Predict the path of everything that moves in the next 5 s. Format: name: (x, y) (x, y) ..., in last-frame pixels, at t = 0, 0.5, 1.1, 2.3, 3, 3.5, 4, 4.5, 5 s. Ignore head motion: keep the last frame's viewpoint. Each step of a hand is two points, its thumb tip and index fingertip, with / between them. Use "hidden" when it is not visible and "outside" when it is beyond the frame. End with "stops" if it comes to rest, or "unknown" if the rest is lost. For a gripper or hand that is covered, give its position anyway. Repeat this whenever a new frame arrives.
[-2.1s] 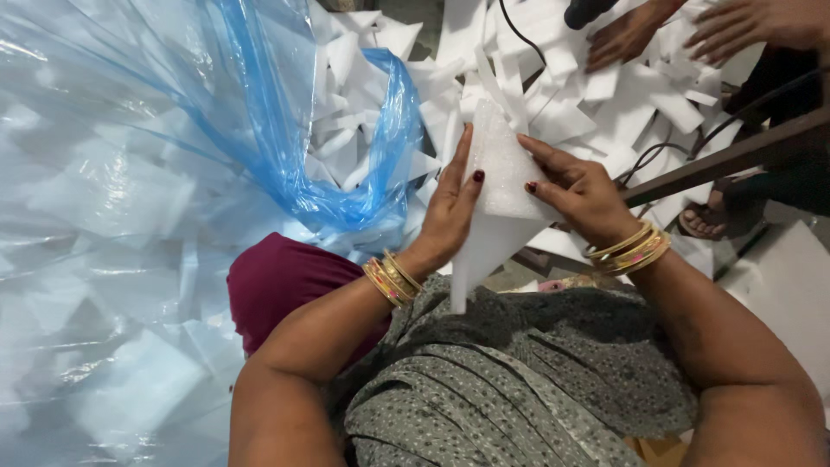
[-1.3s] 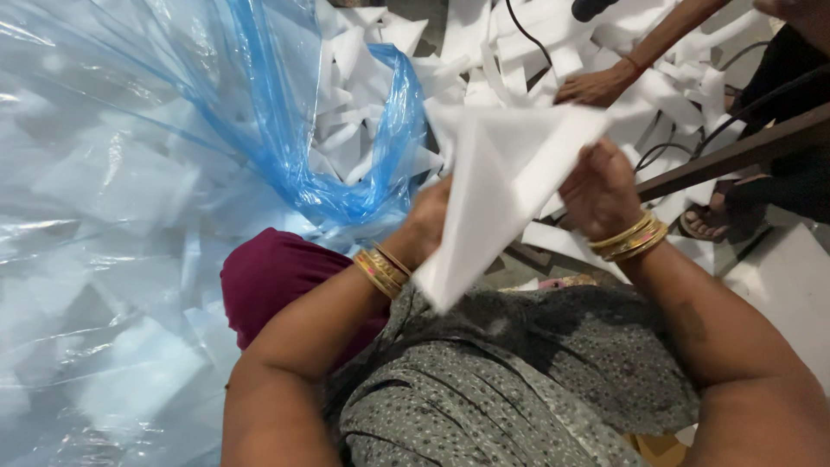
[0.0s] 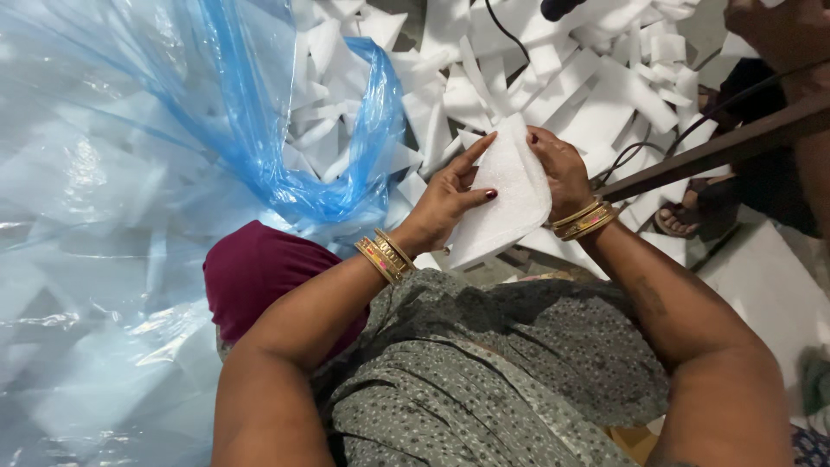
folded white foam corner piece: (506, 192) (501, 77) (504, 183) (478, 164) (502, 178) (513, 181) (526, 76) (559, 117) (534, 189)
left hand: (496, 196)/(493, 134) (492, 62)/outside (497, 182)/(495, 117) (437, 141)/(437, 109) (486, 192)/(474, 130) (504, 199)/(501, 125) (519, 85)/(514, 8) (549, 126)/(540, 42) (524, 217)/(529, 138)
right hand: (532, 139)/(511, 135) (548, 11)/(522, 5) (524, 127)/(507, 100) (475, 210)/(490, 158) (533, 149)/(528, 112) (548, 142)/(528, 123) (613, 9)/(539, 10) (664, 52)/(575, 30) (577, 207)/(560, 114)

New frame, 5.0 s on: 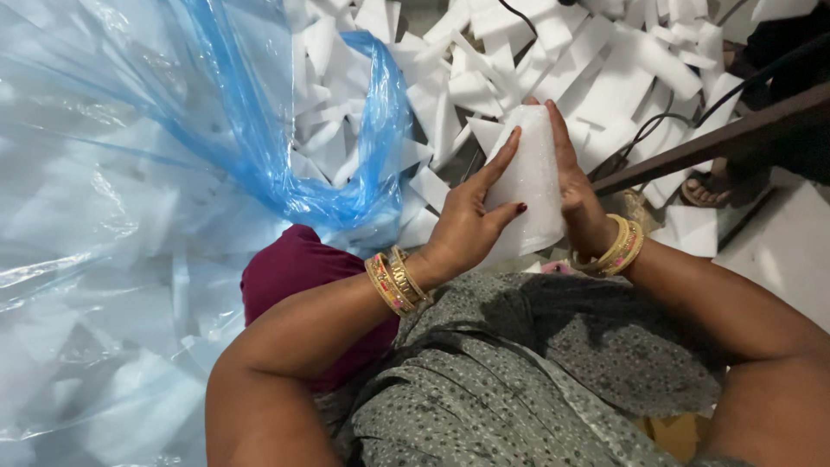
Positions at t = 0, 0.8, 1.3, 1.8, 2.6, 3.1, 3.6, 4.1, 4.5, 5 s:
folded white foam corner piece: (529, 182) (483, 189) hidden hidden hidden hidden hidden hidden hidden hidden
long white foam strip: (445, 259) (445, 259) (445, 259) (445, 259) (445, 259) (370, 267) (386, 241) (356, 217) (309, 169) (345, 204)
white foam triangle: (517, 184) (517, 184) (517, 184) (476, 179) (435, 175) (420, 210) (429, 139) (428, 117) (428, 88) (389, 107)
left hand: (523, 211)/(518, 129) (471, 172)/(476, 113) (270, 122)/(258, 89) (339, 58)/(340, 40) unknown
right hand: (572, 199)/(549, 99) (566, 131)/(515, 84) (501, 189)/(483, 160) (497, 188)/(489, 168) (446, 197)/(444, 176) (432, 236)/(431, 213) (461, 157)/(469, 151) (437, 143)/(432, 125) (451, 126)/(468, 80) (417, 162)/(413, 132)

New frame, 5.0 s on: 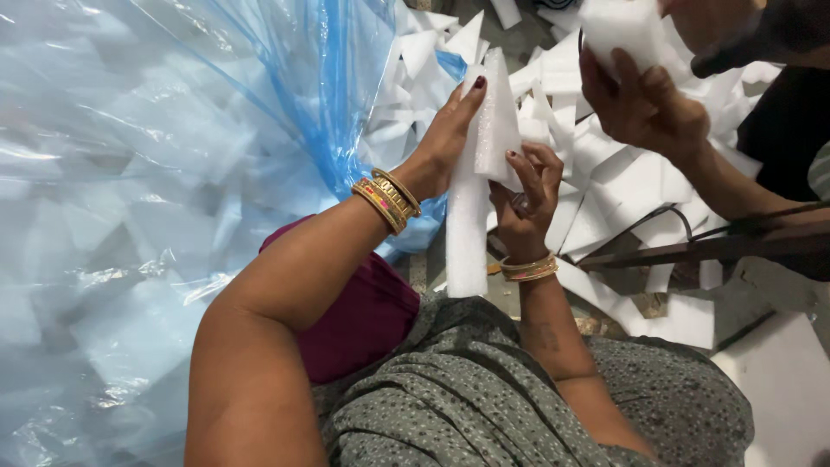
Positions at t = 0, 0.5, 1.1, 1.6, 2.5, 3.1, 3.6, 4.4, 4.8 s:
long white foam strip: (467, 188) (459, 178) (562, 170) (629, 171) (754, 126) (690, 172) (578, 182) (412, 135) (422, 52)
white foam triangle: (497, 127) (507, 143) (562, 168) (585, 179) (666, 170) (606, 202) (564, 191) (452, 103) (469, 100)
left hand: (478, 82)/(491, 77) (474, 88)/(485, 73) (528, 102)/(546, 83) (556, 117)/(578, 109) (651, 91)/(674, 108) (575, 136)/(595, 108) (538, 125)/(547, 86) (404, 42)/(377, 11) (454, 9)/outside
right hand: (491, 185)/(503, 157) (506, 171)/(533, 116) (583, 188)/(588, 135) (601, 195)/(611, 146) (689, 166)/(693, 121) (628, 219)/(639, 163) (580, 209)/(595, 152) (506, 153)/(509, 136) (476, 173)/(471, 186)

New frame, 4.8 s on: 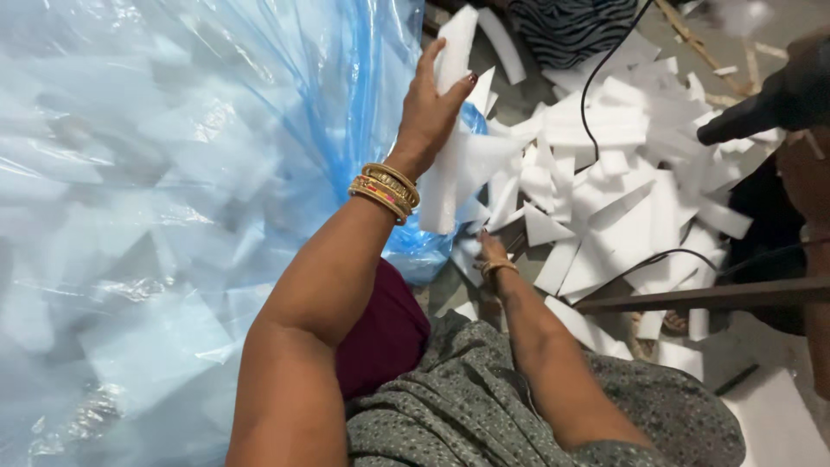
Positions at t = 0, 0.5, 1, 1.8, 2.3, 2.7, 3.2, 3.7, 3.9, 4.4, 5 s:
long white foam strip: (447, 127) (439, 154) (481, 258) (510, 248) (556, 220) (607, 195) (569, 243) (530, 260) (522, 262) (503, 261) (501, 262)
white foam triangle: (480, 156) (458, 194) (504, 297) (532, 298) (595, 265) (657, 235) (610, 303) (561, 307) (553, 309) (532, 311) (523, 305)
white foam triangle: (543, 228) (530, 223) (544, 231) (555, 230) (597, 196) (635, 177) (621, 222) (582, 239) (576, 241) (562, 239) (551, 231)
left hand: (472, 79)/(440, 37) (467, 103)/(446, 82) (529, 200)/(531, 170) (533, 197)/(545, 176) (581, 160)/(600, 174) (641, 126)/(661, 146) (586, 183)/(607, 184) (551, 208)/(564, 174) (546, 210)/(560, 173) (536, 210)/(544, 186) (523, 264)/(534, 217)
right hand: (480, 218)/(474, 229) (552, 245)/(548, 211) (569, 270)/(572, 220) (577, 258)/(579, 209) (628, 222)/(611, 180) (680, 199)/(668, 168) (649, 252)/(652, 204) (613, 259)/(613, 213) (605, 261)/(602, 215) (584, 253)/(593, 205) (558, 279)/(555, 246)

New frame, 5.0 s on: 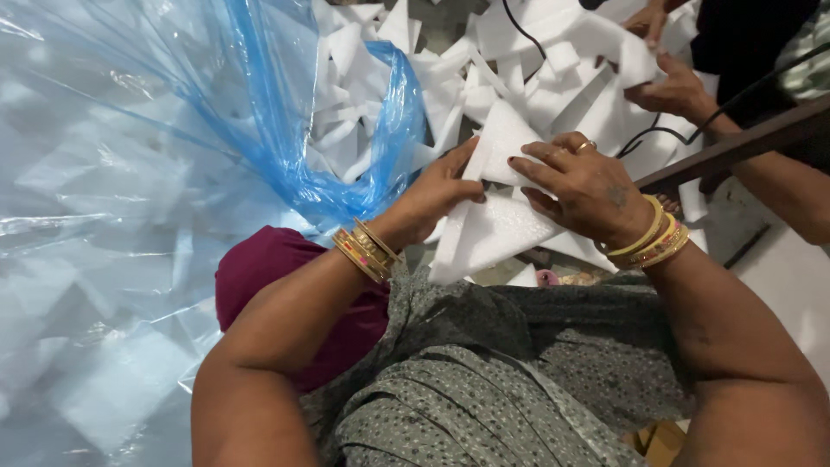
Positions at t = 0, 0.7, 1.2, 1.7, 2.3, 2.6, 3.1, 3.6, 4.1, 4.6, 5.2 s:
long white foam strip: (464, 197) (455, 132) (506, 89) (493, 158) (449, 143) (536, 159) (531, 183) (538, 171) (536, 171) (548, 214) (573, 203)
white foam triangle: (499, 233) (528, 155) (583, 113) (532, 214) (464, 215) (442, 199) (441, 188) (454, 183) (479, 158) (515, 191) (537, 181)
white foam triangle: (508, 145) (535, 98) (584, 49) (552, 101) (518, 132) (493, 115) (505, 118) (513, 107) (538, 115) hidden hidden
left hand: (486, 192)/(487, 136) (501, 93)/(512, 98) (552, 34)/(560, 51) (497, 185)/(515, 88) (445, 186)/(459, 116) (453, 191)/(466, 158) (473, 183)/(489, 175) (454, 157)/(471, 160) (469, 184)/(450, 111) (503, 205)/(503, 125) (523, 189)/(536, 117)
right hand: (528, 195)/(514, 162) (584, 131)/(580, 97) (606, 90)/(615, 46) (553, 171)/(557, 139) (590, 180)/(592, 136) (602, 130)/(556, 99) (616, 134)/(579, 92) (601, 123)/(591, 86) (572, 130)/(568, 81) (549, 142)/(530, 128) (586, 129)/(557, 124)

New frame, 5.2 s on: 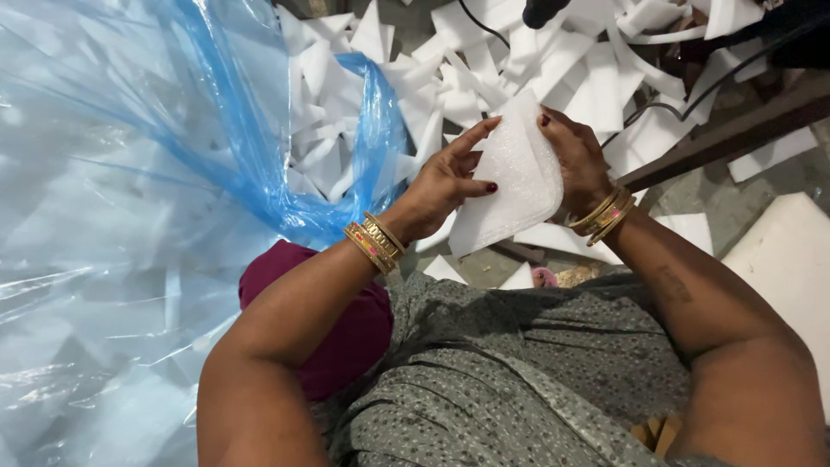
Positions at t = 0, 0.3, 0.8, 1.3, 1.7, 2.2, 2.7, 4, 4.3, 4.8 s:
long white foam strip: (547, 197) (555, 161) (542, 124) (535, 212) (508, 225) (485, 212) (461, 153) (529, 172) (537, 110) (541, 154)
white foam triangle: (508, 179) (516, 144) (499, 108) (500, 191) (476, 208) (451, 192) (440, 148) (498, 143) (499, 82) (508, 124)
left hand: (494, 189)/(498, 116) (495, 152)/(503, 83) (482, 113)/(486, 30) (494, 200)/(493, 125) (471, 220)/(469, 138) (448, 204)/(436, 112) (424, 154)/(392, 86) (485, 149)/(487, 79) (490, 85)/(492, 9) (495, 135)/(491, 60)
right hand: (550, 122)/(523, 119) (562, 84)/(532, 80) (531, 42)/(513, 30) (526, 131)/(506, 106) (493, 156)/(481, 124) (469, 142)/(456, 105) (473, 188)/(479, 121) (527, 123)/(515, 104) (561, 36)/(528, 20) (560, 90)/(541, 46)

